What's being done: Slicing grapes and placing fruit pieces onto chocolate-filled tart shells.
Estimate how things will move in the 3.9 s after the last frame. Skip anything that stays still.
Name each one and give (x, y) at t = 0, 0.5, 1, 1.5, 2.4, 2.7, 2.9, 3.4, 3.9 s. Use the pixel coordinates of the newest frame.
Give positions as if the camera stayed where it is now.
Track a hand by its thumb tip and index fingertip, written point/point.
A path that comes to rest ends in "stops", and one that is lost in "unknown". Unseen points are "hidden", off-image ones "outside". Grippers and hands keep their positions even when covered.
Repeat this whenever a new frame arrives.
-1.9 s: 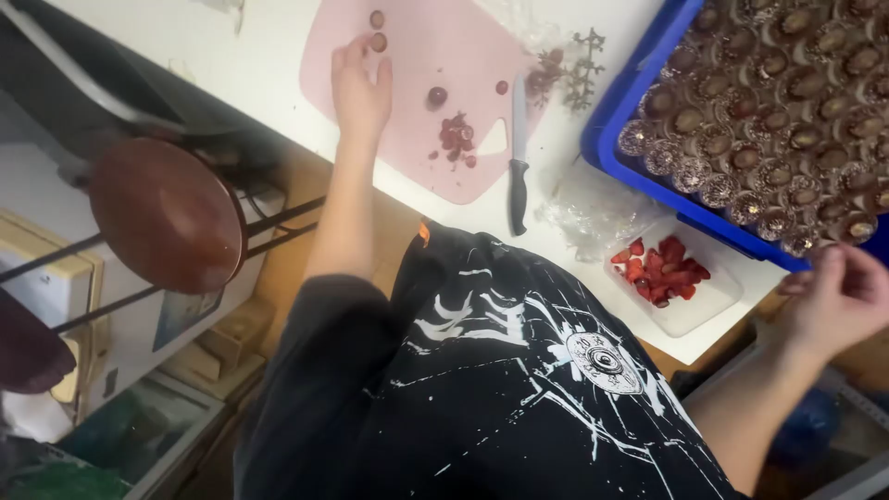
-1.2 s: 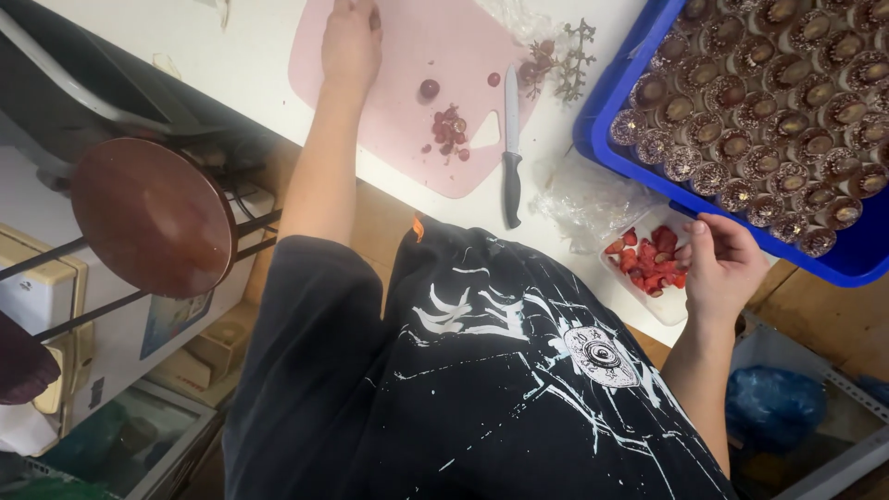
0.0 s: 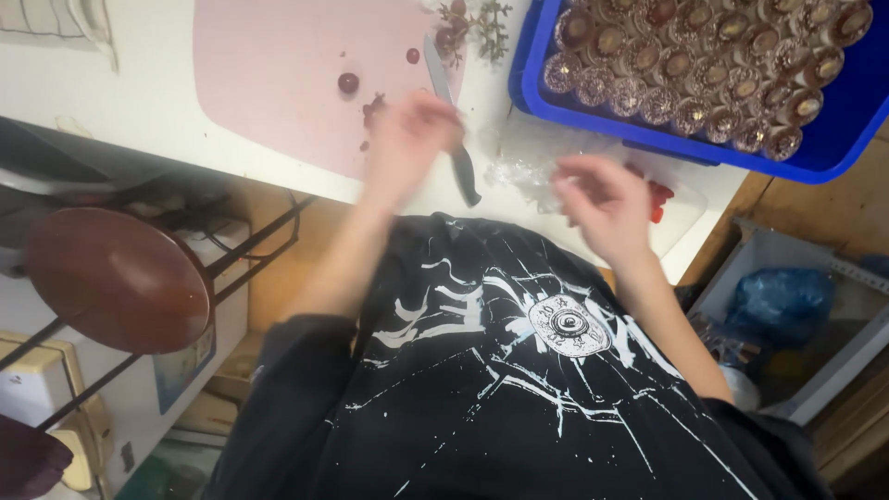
thin grape slice: hidden (547, 167) (593, 88) (578, 85) (579, 73) stops
thin grape slice: hidden (534, 188) (536, 175) (529, 169) (579, 162) (625, 99) (615, 101) (609, 97) (590, 83)
left hand: (450, 127)/(451, 114) (533, 175)/(537, 161) (532, 180)/(532, 146) (528, 175)/(526, 142) (565, 173)/(558, 143) (540, 159)/(536, 138) (539, 158)/(536, 138) (535, 158)/(533, 139) (373, 115)/(355, 88)
right hand: (562, 181)/(562, 162) (546, 179)/(544, 167) (591, 94)/(596, 83) (585, 91)/(588, 76) (595, 164)/(592, 156) (634, 100)/(641, 89) (615, 104)/(624, 89) (609, 100)/(622, 90) (631, 166)/(635, 162)

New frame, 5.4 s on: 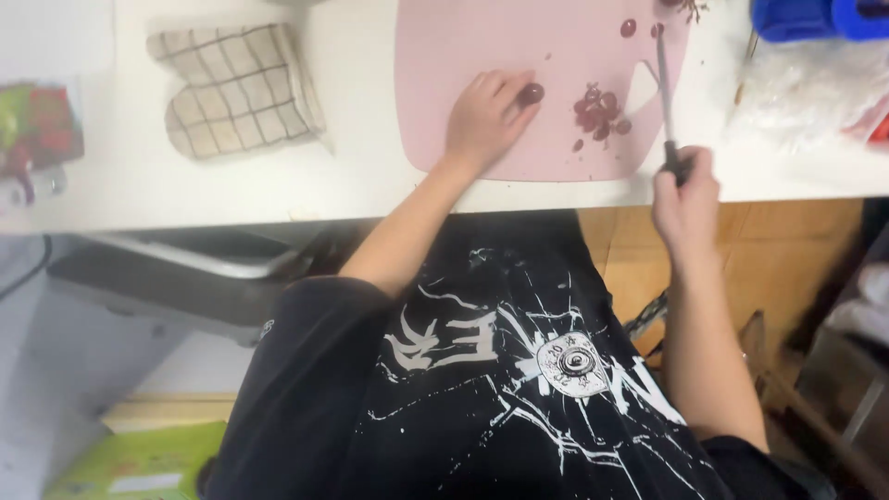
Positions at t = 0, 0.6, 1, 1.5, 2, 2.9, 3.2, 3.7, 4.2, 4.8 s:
black-handled knife: (668, 125) (600, 103) (678, 140) (662, 137) (616, 128) (566, 144) (564, 147) (561, 139) (573, 172) (560, 164)
dark red grape: (531, 93) (564, 134) (632, 181) (624, 176) (585, 117) (572, 112) (570, 111) (573, 116) (575, 117) (567, 116)
left hand: (532, 105)/(529, 79) (549, 160)/(545, 134) (560, 155)/(561, 151) (538, 149)/(545, 132) (544, 139)/(544, 110) (533, 131)/(531, 114) (530, 127)/(529, 109) (528, 128)/(525, 118) (531, 131)/(529, 115) (525, 128)/(521, 115)
right hand: (669, 171)/(675, 162) (563, 146)/(556, 145) (620, 177)/(598, 183) (594, 176)/(578, 184) (591, 154)/(560, 170) (551, 176)/(533, 188) (549, 175)/(533, 186) (544, 162)/(535, 175) (558, 200)/(545, 218) (543, 188)/(536, 202)

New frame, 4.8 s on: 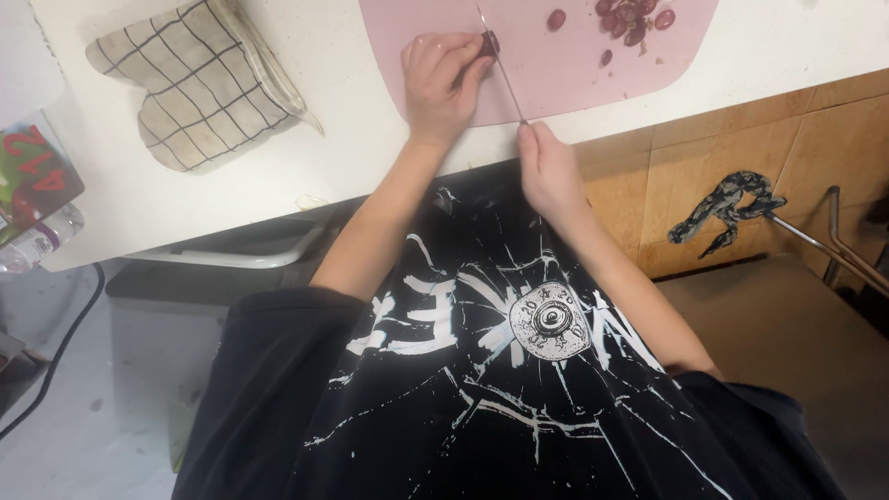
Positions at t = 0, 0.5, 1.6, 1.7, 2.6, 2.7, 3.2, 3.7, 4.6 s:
black-handled knife: (515, 101) (533, 119) (501, 93) (509, 106) (554, 142) (547, 131) (490, 121) stops
dark red grape: (486, 44) (478, 51) (460, 47) stops
round pale grape slice: hidden hidden hidden (485, 43) (477, 40) (477, 39) (569, 46) (589, 46) (607, 47)
left hand: (489, 60)/(478, 45) (491, 63)/(478, 45) (479, 59)/(471, 46) (476, 56)/(468, 44) (486, 44)/(473, 42) (481, 37)/(474, 43) (564, 59)/(567, 47) (577, 56)/(575, 39) (594, 60)/(599, 40)
right hand: (524, 128)/(524, 144) (547, 148)/(543, 171) (518, 117)/(520, 131) (525, 132)/(527, 146) (575, 167)/(586, 153) (575, 154)/(594, 128) (579, 70)/(585, 37) (603, 56)/(609, 47) (623, 52)/(623, 40)

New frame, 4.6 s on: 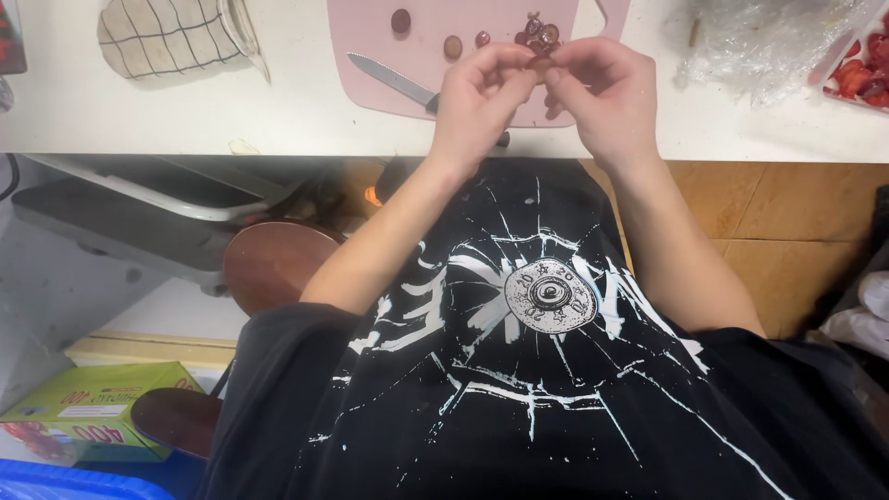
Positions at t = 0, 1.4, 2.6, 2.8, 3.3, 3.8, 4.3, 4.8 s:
black-handled knife: (424, 99) (424, 99) (535, 147) (531, 149) (536, 150) (544, 149) (555, 144) (571, 73)
round pale grape slice: (540, 67) (527, 70) (468, 47) (465, 48) (476, 56) (480, 64) (488, 55) (551, 106)
left hand: (529, 75)/(535, 60) (515, 79)/(520, 72) (461, 71)/(457, 52) (460, 69)/(453, 47) (465, 76)/(463, 58) (465, 82)/(473, 68) (480, 78)/(483, 65) (532, 108)/(541, 103)
right hand: (552, 72)/(553, 62) (551, 75)/(552, 69) (599, 191)/(592, 182) (599, 193)/(592, 184) (600, 191)/(587, 180) (606, 190)/(593, 178) (605, 183)/(601, 172) (561, 122)/(565, 106)

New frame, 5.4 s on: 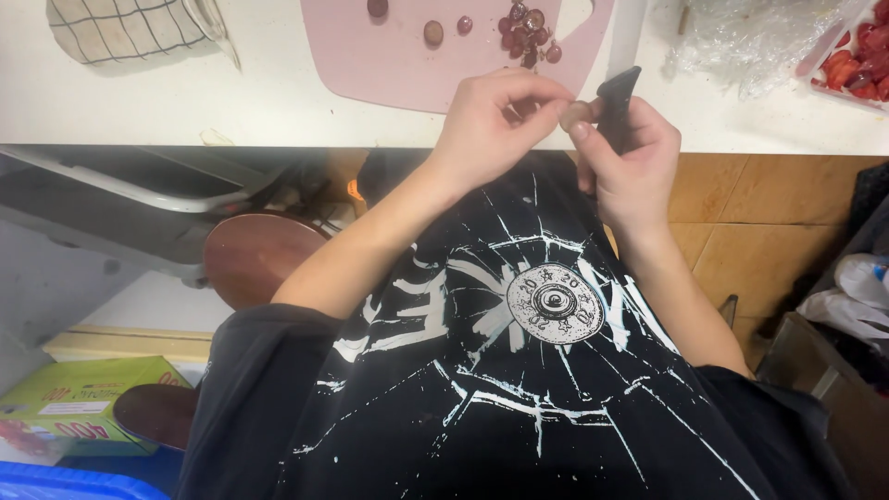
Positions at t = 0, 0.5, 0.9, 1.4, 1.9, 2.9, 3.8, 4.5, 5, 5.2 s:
black-handled knife: (621, 72) (635, 72) (610, 67) (819, 10) outside outside outside outside outside outside
round pale grape slice: (575, 117) (599, 117) (583, 117) (709, 93) outside outside outside hidden hidden hidden
round pale grape slice: (433, 33) (438, 32) (441, 32) (475, 58) (481, 40) (484, 50) (484, 50) (613, 42) (576, 48) (571, 52)
left hand: (560, 109)/(566, 100) (497, 63)/(505, 28) (437, 52)/(429, 20) (479, 66)/(469, 55) (480, 51)/(479, 42) (484, 53)/(479, 44) (485, 54)/(479, 46) (598, 63)/(598, 34) (572, 65)/(568, 30) (565, 70)/(562, 38)
right hand: (577, 123)/(589, 118) (600, 121)/(610, 117) (585, 118)/(598, 115) (706, 97)/(725, 97) outside outside outside (627, 52)/(644, 21) (598, 64)/(625, 23) (588, 72)/(619, 32)

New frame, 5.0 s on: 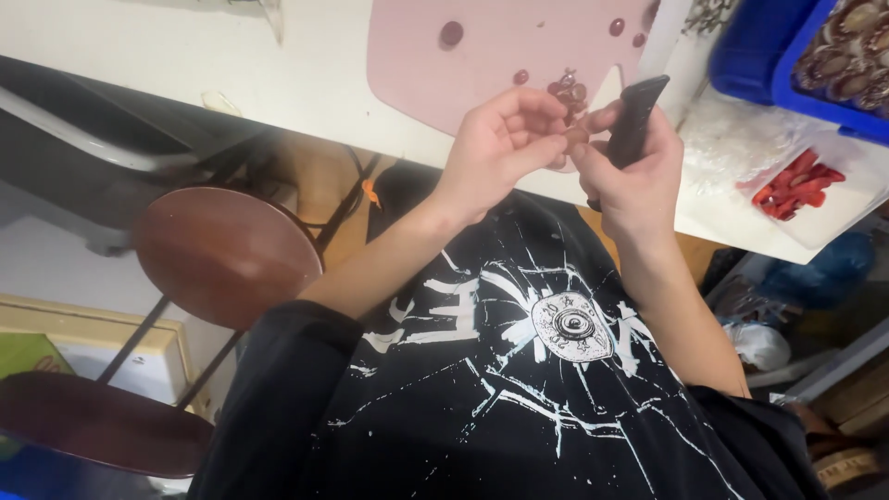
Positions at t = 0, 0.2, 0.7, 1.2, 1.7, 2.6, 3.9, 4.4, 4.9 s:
black-handled knife: (650, 72) (643, 79) (575, 190) (560, 216) (558, 218) (577, 210) (574, 152) (549, 192) (546, 193)
round pale grape slice: (575, 133) (571, 133) (529, 121) (523, 108) (522, 119) (510, 97) (476, 60) (495, 83) (498, 85)
left hand: (556, 140)/(560, 110) (549, 142)/(554, 115) (513, 123)/(516, 105) (506, 119)/(507, 100) (509, 126)/(513, 110) (490, 102)/(499, 80) (466, 67)/(465, 45) (482, 90)/(486, 67) (485, 92)/(486, 80)
right hand: (576, 147)/(604, 124) (567, 151)/(599, 129) (583, 244)/(579, 228) (565, 265)/(563, 252) (564, 261)/(562, 245) (577, 255)/(582, 239) (571, 187)/(579, 173) (554, 237)/(556, 221) (552, 236)/(557, 217)

